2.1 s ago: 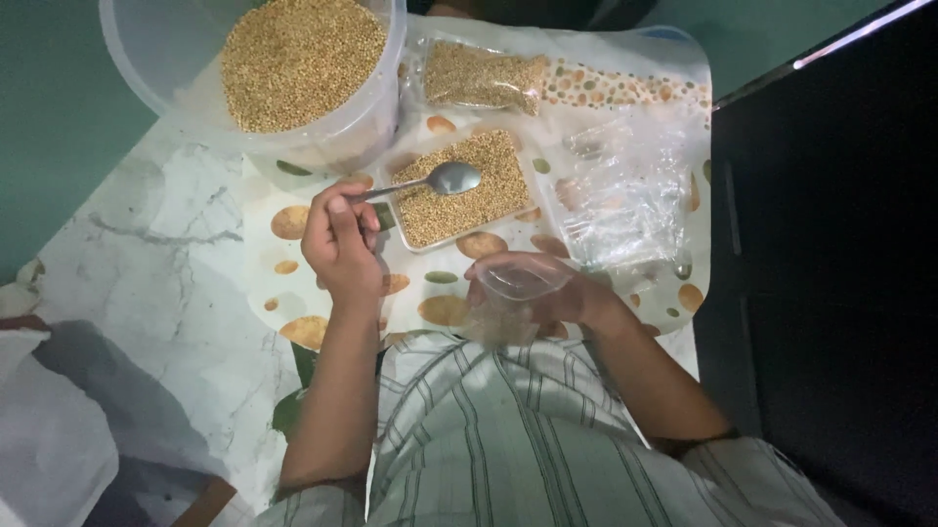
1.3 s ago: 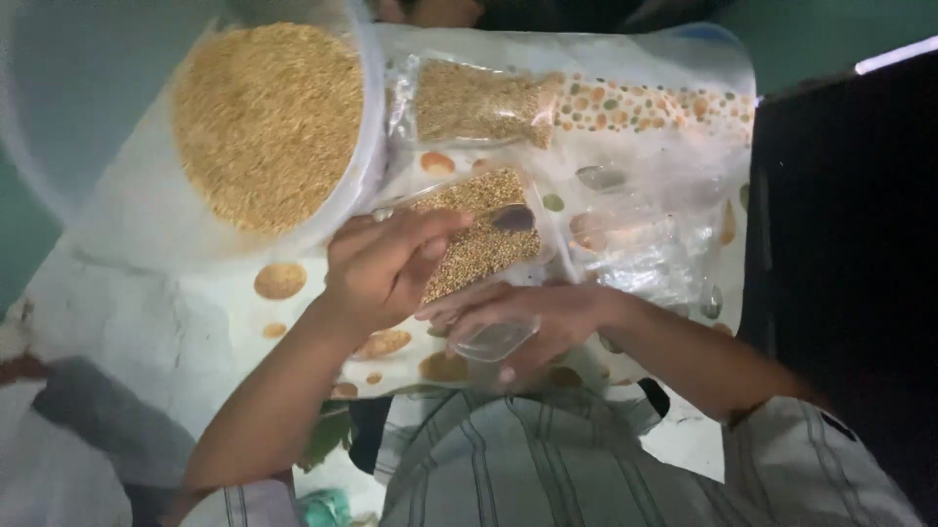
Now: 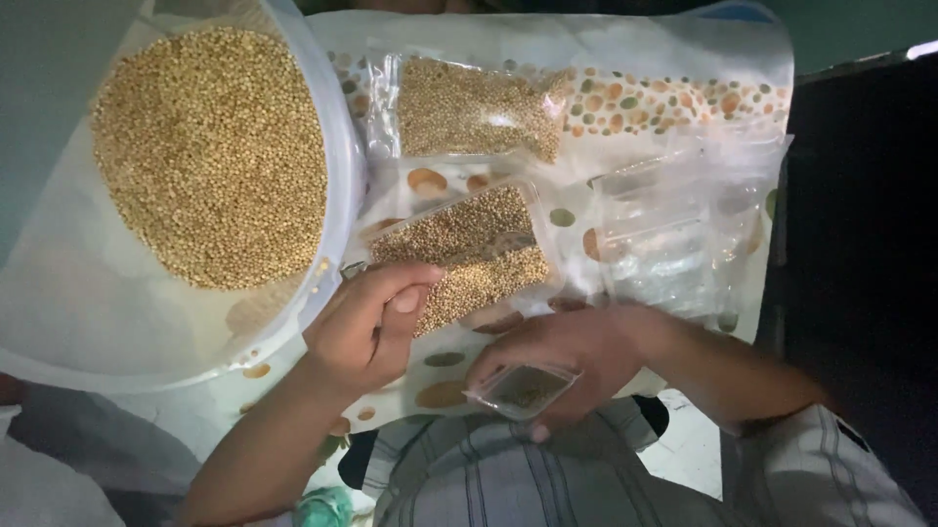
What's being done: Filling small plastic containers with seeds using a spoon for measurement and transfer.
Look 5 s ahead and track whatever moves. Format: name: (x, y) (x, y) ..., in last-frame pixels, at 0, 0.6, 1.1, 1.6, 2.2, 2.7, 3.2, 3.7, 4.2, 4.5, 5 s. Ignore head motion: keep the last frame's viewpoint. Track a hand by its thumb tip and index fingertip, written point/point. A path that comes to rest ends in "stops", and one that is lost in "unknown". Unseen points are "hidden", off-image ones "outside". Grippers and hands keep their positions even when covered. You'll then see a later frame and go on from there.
metal spoon: (454, 258) (454, 273) (445, 278) (449, 283) (456, 312) (459, 318) (460, 277) (448, 280) (443, 276) (454, 297) (459, 311)
small clear zip bag: (522, 392) (557, 397) (558, 375) (565, 365) (566, 363) (565, 363) (563, 358) (565, 364) (563, 360) (563, 358) (567, 366)
left hand: (412, 294)/(429, 269) (401, 278)/(434, 267) (379, 282)/(416, 274) (368, 282)/(405, 277) (355, 317)/(396, 308) (371, 358)/(408, 322) (404, 282)/(439, 273) (391, 277)/(424, 271) (372, 273)/(408, 268) (366, 290)/(405, 283) (372, 329)/(415, 307)
right hand: (538, 439)/(473, 397) (587, 465)/(505, 377) (659, 350)/(510, 346) (648, 317)/(511, 347) (642, 309)/(504, 346) (635, 321)/(506, 345) (622, 308)/(501, 328) (622, 316)/(503, 339) (609, 311)/(506, 339) (610, 310)/(505, 338) (628, 317)/(508, 344)

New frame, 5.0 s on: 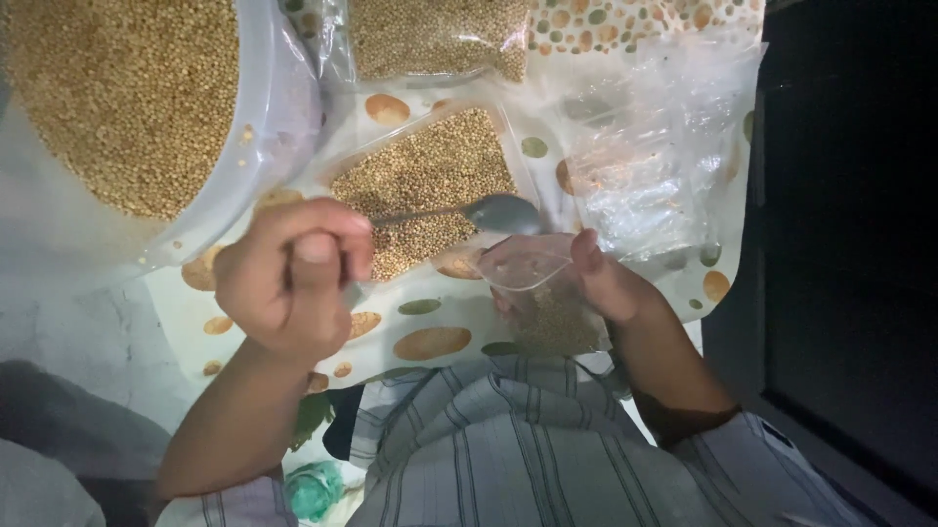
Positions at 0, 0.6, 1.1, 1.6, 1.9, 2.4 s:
metal spoon: (419, 215) (426, 192) (408, 193) (442, 242) (421, 206) (414, 202)
small clear zip bag: (544, 293) (542, 295) (544, 297) (544, 299) (561, 310) (615, 409)
left hand: (321, 230)/(372, 214) (360, 184)/(400, 183) (314, 184)/(360, 186) (359, 256)/(401, 250) (315, 220)/(361, 208) (323, 223)/(370, 209)
right hand: (604, 230)/(484, 281) (582, 234)/(482, 273) (584, 233)/(481, 276) (586, 236)/(474, 272) (656, 275)/(501, 285) (682, 417)/(543, 376)

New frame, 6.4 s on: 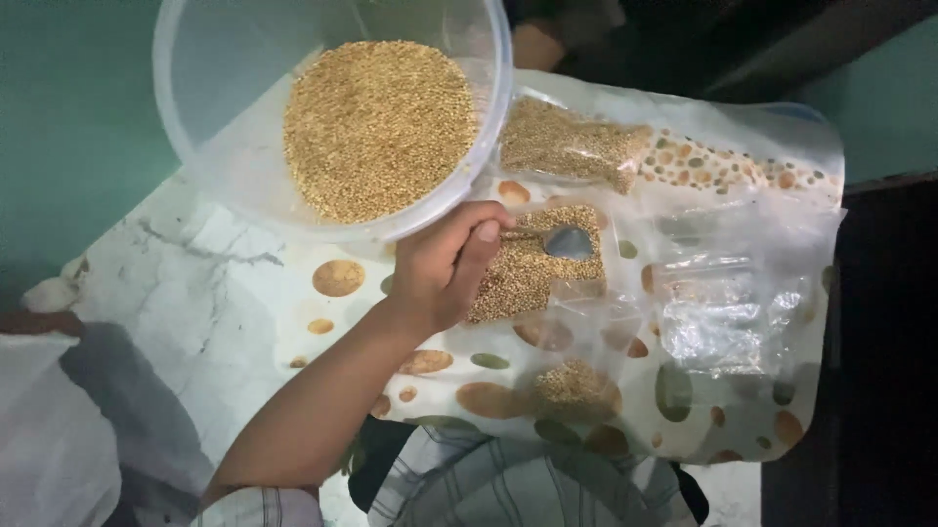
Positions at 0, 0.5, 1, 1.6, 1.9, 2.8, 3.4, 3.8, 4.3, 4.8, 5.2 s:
metal spoon: (528, 236) (536, 229) (531, 226) (533, 234) (529, 229) (540, 230) (539, 233) (543, 234) (535, 243) (562, 284) (550, 234)
small clear zip bag: (580, 351) (580, 351) (580, 351) (594, 396) (564, 398) (599, 373) (608, 392) (634, 371) (632, 364) (623, 355) (630, 369)
left hand: (492, 226)/(513, 228) (489, 221)/(520, 216) (483, 231)/(507, 220) (487, 243)/(510, 231) (484, 235)/(508, 224) (491, 225)/(515, 225) (496, 216)/(516, 222) (490, 221)/(510, 227) (468, 221)/(488, 231) (476, 280)/(499, 279) (492, 236)/(516, 233)

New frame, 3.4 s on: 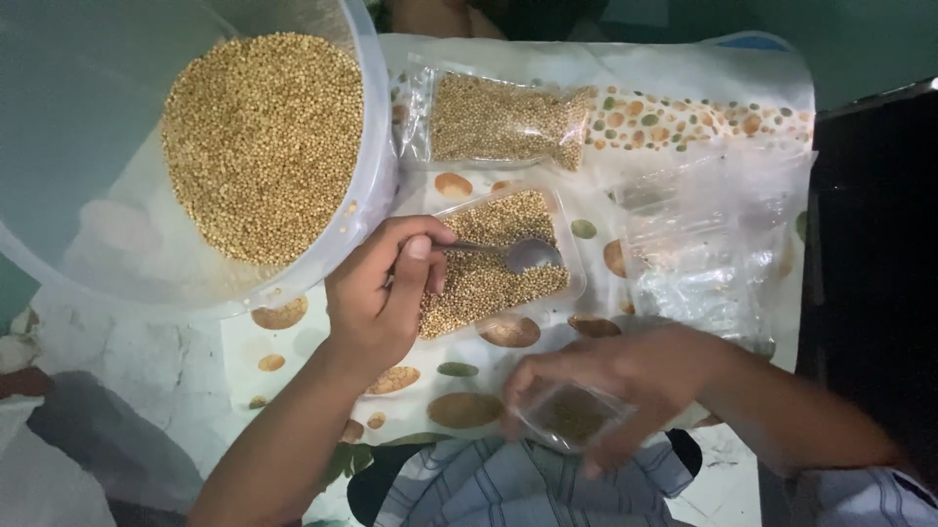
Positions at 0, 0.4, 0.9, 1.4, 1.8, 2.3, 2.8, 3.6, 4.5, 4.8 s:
metal spoon: (475, 249) (478, 251) (471, 262) (502, 315) (485, 253) (485, 258) (484, 265) (511, 302) (480, 261) (492, 260)
small clear zip bag: (572, 416) (598, 386) (596, 376) (589, 361) (596, 378) (600, 391) (607, 375) (600, 365) (605, 365) (611, 372)
left hand: (421, 242)/(450, 238) (413, 251)/(442, 247) (386, 256)/(418, 256) (397, 337)/(431, 319) (417, 269)/(447, 257) (425, 247)/(452, 244) (407, 255)/(436, 254) (415, 311)/(441, 306) (391, 299)/(415, 278) (430, 267)/(455, 258)
right hand: (595, 478)/(516, 429) (621, 443)/(545, 388) (622, 430)/(544, 390) (606, 411)/(544, 372) (618, 435)/(547, 393) (623, 444)/(552, 391) (627, 429)/(556, 383) (617, 416)/(563, 382) (624, 417)/(553, 365) (631, 428)/(561, 388)

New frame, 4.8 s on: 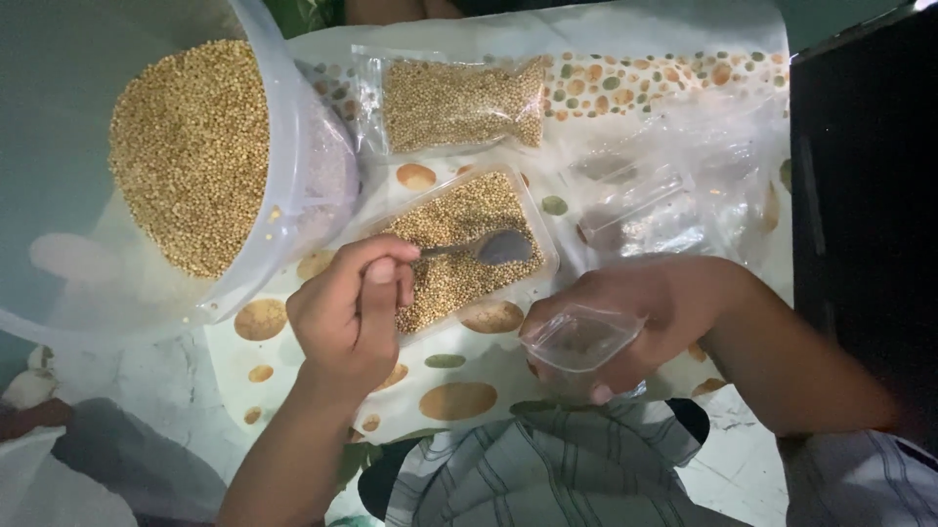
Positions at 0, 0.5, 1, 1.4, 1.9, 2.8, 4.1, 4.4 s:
metal spoon: (448, 249) (438, 253) (422, 263) (445, 286) (458, 300) (409, 290) (403, 287) (403, 285)
small clear zip bag: (583, 350) (583, 352) (582, 346) (578, 342) (580, 347) (537, 440) (535, 414) (534, 418)
left hand: (383, 263)/(412, 251) (362, 245)/(394, 245) (316, 266)/(357, 266) (323, 299)/(366, 292) (333, 353)/(377, 304) (348, 315)/(375, 300) (335, 305)/(366, 293) (322, 298)/(356, 290)
right hand: (601, 406)/(533, 371) (603, 404)/(521, 345) (596, 401)/(536, 367) (589, 395)/(549, 376) (589, 398)/(537, 365) (530, 493)/(477, 414) (612, 436)/(474, 396) (620, 419)/(475, 388)

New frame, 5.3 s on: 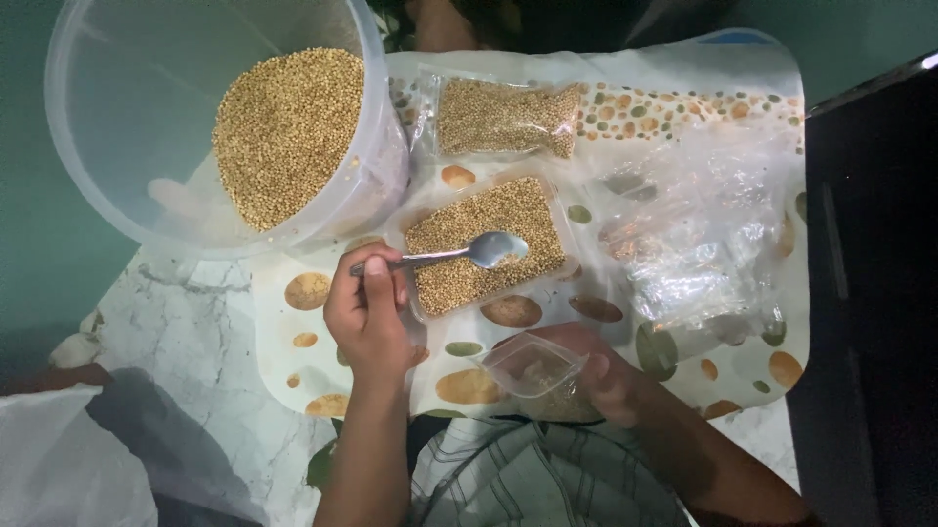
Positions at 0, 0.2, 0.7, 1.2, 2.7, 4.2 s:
metal spoon: (440, 256) (446, 258) (434, 265) (443, 315) (434, 287) (443, 262)
small clear zip bag: (538, 375) (539, 374) (547, 368) stops
left hand: (372, 257)/(400, 259) (380, 259)/(407, 262) (351, 271)/(383, 274) (338, 345)/(372, 337) (329, 292)/(369, 293) (367, 257)/(401, 262)
right hand: (604, 351)/(503, 368) (598, 351)/(500, 365) (589, 336)/(503, 354) (614, 373)/(506, 332) (606, 334)/(501, 344) (626, 347)/(512, 355)

